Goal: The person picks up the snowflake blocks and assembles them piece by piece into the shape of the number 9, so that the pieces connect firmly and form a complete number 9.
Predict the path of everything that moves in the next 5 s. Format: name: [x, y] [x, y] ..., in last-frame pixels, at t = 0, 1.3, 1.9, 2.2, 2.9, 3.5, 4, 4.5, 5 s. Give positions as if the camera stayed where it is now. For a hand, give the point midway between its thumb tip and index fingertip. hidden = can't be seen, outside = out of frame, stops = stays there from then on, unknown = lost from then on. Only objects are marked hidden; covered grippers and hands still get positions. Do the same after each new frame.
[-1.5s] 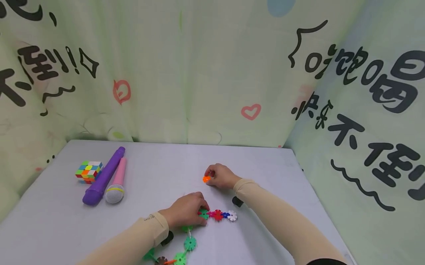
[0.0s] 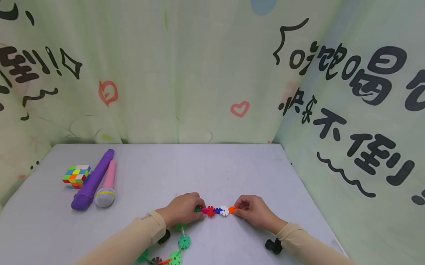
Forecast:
orange snowflake block: [233, 209] [230, 210] [230, 215] [232, 218] [236, 224] [249, 245] [250, 253] [237, 252] [223, 256]
multicolored snowflake block assembly: [184, 226] [182, 226] [180, 220] [182, 219] [185, 218] [199, 212] [204, 212] [209, 200] [209, 199]
left hand: [211, 213] [212, 212] [180, 216] [182, 212] unknown
right hand: [239, 209] [237, 211] [235, 214] [235, 217] [226, 213] [227, 211] [224, 211] [226, 206] [224, 208]

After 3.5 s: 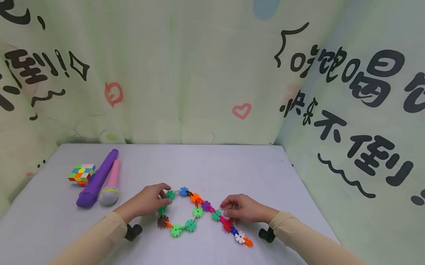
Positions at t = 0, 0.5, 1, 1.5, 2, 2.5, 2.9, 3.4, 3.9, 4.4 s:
orange snowflake block: [248, 242] [249, 250] [236, 250] [223, 254] [225, 250] [222, 252] [221, 254] [215, 254] stops
multicolored snowflake block assembly: [200, 211] [205, 210] [210, 199] stops
left hand: [177, 196] [179, 207] [184, 190] [190, 192] [191, 187] stops
right hand: [228, 210] [224, 210] [227, 205] [224, 207] [226, 204] stops

